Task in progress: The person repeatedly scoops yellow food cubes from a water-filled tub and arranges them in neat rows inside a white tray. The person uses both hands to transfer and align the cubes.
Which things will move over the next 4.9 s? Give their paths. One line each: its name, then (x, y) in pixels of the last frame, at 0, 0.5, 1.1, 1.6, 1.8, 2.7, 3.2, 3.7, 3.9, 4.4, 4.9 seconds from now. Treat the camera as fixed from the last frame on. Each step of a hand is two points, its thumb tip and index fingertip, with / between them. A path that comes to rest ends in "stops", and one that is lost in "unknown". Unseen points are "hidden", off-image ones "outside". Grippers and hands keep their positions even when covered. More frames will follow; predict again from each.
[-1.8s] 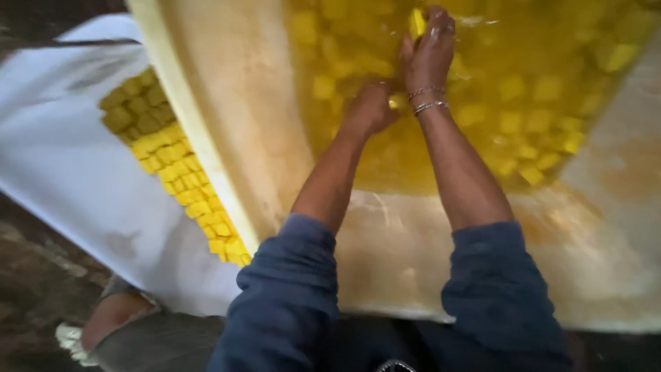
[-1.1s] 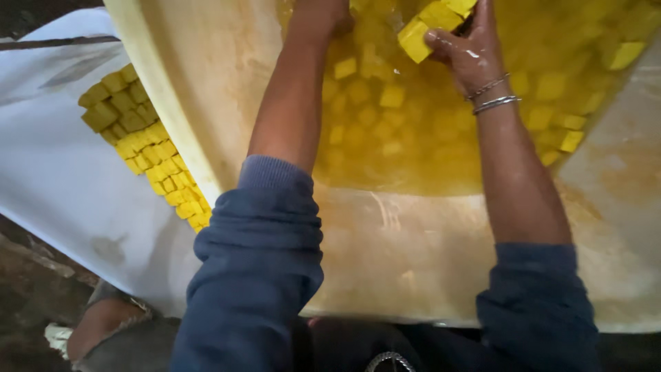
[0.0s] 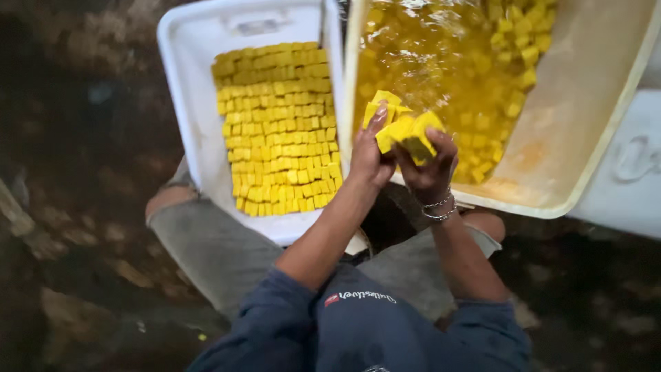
bunch of yellow food cubes: (411, 135) (312, 175) (231, 178) (241, 191) hidden hidden hidden hidden hidden hidden hidden
bunch of yellow food cubes: (382, 109) (269, 158) (174, 166) (174, 149) (184, 149) (200, 160) (217, 164) (198, 152) (197, 152) (201, 182) (208, 193)
left hand: (384, 111)/(391, 100) (279, 168)/(285, 159) (172, 160)/(177, 155) (177, 144)/(186, 143) (187, 161)/(192, 153) (206, 162)/(202, 159) (209, 159)/(216, 161) (190, 149)/(200, 156) (190, 151)/(203, 158) (235, 213)/(230, 202) (238, 222)/(233, 210)
right hand: (397, 146)/(435, 132) (301, 202)/(332, 176) (236, 190)/(229, 173) (246, 202)/(241, 195) (239, 184)/(232, 177) (221, 199)/(229, 193) (215, 178)/(221, 158) (193, 159)/(196, 146) (187, 157)/(187, 145) (205, 190)/(204, 180) (213, 203)/(213, 200)

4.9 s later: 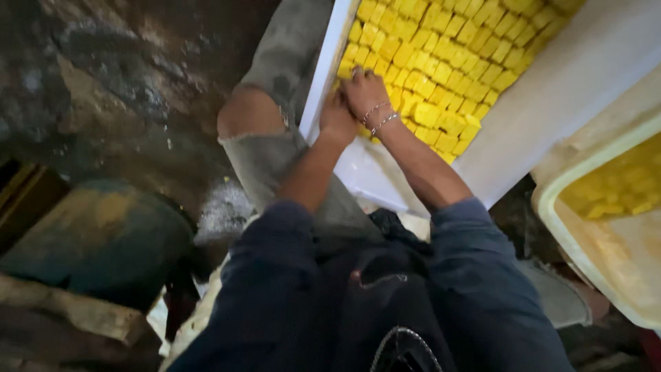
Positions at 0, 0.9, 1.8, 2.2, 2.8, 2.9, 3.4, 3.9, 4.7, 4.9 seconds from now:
bunch of yellow food cubes: hidden hidden hidden (652, 166) (339, 44) (337, 44) hidden hidden hidden hidden
left hand: (353, 118)/(351, 97) (365, 93)/(363, 76) (360, 103)/(354, 90) (359, 90)/(343, 66) (368, 91)/(350, 70) (371, 93)/(347, 69) (347, 89)/(335, 74) outside (572, 84)/(565, 56) (582, 82)/(578, 61)
right hand: (349, 91)/(350, 86) (376, 103)/(374, 82) (645, 95)/(644, 102) (599, 185)/(652, 165) (328, 58)/(333, 51) (331, 58)/(334, 55) (356, 79)/(358, 54) outside (564, 136)/(577, 130) (581, 140)/(597, 127)

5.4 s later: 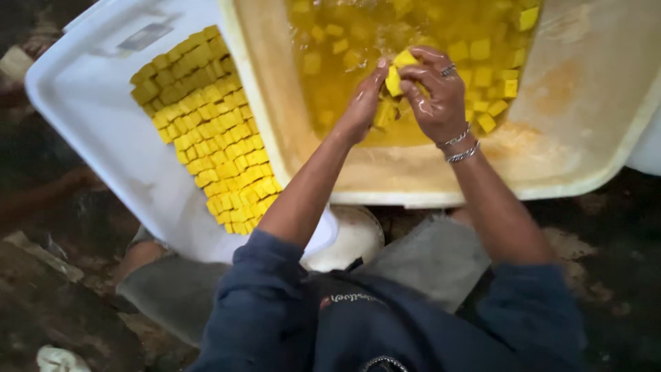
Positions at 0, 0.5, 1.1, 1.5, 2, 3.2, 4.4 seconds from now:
bunch of yellow food cubes: (398, 81) (345, 164) (328, 203) (306, 186) (251, 175) (290, 167) hidden
left hand: (382, 66)/(403, 79) (315, 157)/(339, 142) (311, 187)/(317, 162) (260, 199)/(281, 190) (237, 175)/(262, 172) (279, 146)/(292, 162) (368, 53)/(368, 45)
right hand: (399, 86)/(405, 67) (339, 174)/(355, 143) (328, 223)/(322, 187) (294, 214)/(302, 177) (250, 193)/(239, 165) (288, 159)/(286, 148) (427, 98)/(432, 90)

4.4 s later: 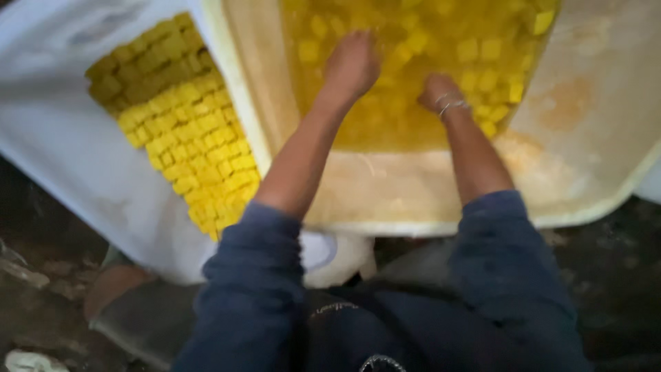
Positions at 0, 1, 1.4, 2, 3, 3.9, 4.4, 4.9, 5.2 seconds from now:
bunch of yellow food cubes: hidden hidden (383, 6) (384, 2) (275, 235) (293, 220) (287, 232) (297, 211) (294, 195)
left hand: (372, 50)/(371, 41) (360, 84)/(363, 72) (364, 93)/(362, 86) (369, 53)/(358, 40) (268, 228)/(274, 216) (275, 227)/(284, 212) (272, 217)/(280, 211) (276, 217)/(286, 208) (277, 211)/(284, 200)
right hand: (425, 96)/(429, 87) (419, 40)/(417, 24) (383, 24)/outside (386, 12)/(393, 1) (293, 252)/(282, 233) (298, 222)/(302, 196) (285, 255)/(279, 245) (290, 234)/(288, 210) (283, 219)/(292, 183)

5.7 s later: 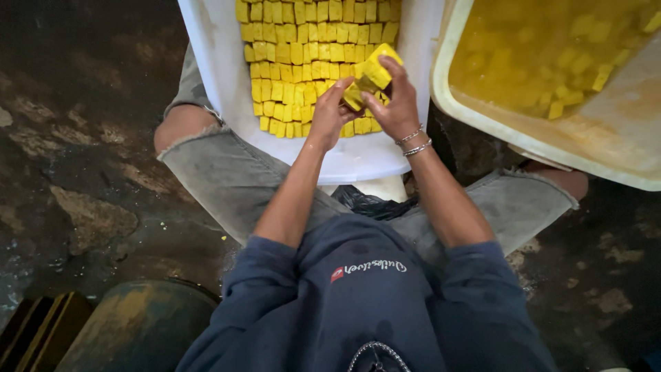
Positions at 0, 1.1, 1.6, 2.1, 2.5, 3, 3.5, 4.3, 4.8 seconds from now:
bunch of yellow food cubes: (372, 76) (316, 77) (322, 74) hidden hidden hidden hidden hidden hidden
bunch of yellow food cubes: hidden hidden hidden hidden hidden hidden (494, 17) outside outside
left hand: (340, 85)/(352, 78) (305, 52)/(308, 69) (312, 64)/(309, 75) outside (442, 30)/(441, 21) (477, 25)/(459, 11) (487, 4)/(478, 5) outside (502, 13)/(498, 0)
right hand: (363, 95)/(381, 59) (321, 82)/(309, 70) (336, 77)/(325, 57) (543, 77)/(543, 74) (493, 44)/(509, 18) (468, 47)/(477, 33) (496, 21)/(508, 1) outside outside

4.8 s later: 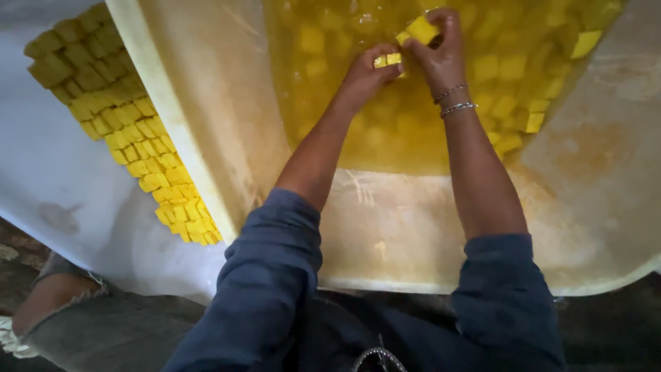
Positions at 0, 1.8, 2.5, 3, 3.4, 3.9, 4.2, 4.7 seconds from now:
bunch of yellow food cubes: (409, 39) (177, 187) (212, 195) hidden hidden hidden hidden hidden
bunch of yellow food cubes: hidden hidden hidden hidden hidden hidden (372, 163) (304, 276)
left hand: (401, 70)/(398, 52) (120, 177)/(137, 170) (189, 175)/(208, 186) (211, 171)/(212, 171) (203, 186)/(206, 178) (214, 185)/(222, 181) (254, 230)/(267, 203) (274, 260)/(293, 239)
right hand: (410, 43)/(430, 20) (179, 212)/(175, 182) (219, 205)/(217, 195) (253, 307)/(231, 295) (389, 153)/(401, 110) (383, 118)/(396, 99) (367, 175)/(361, 155) (290, 296)/(313, 269)

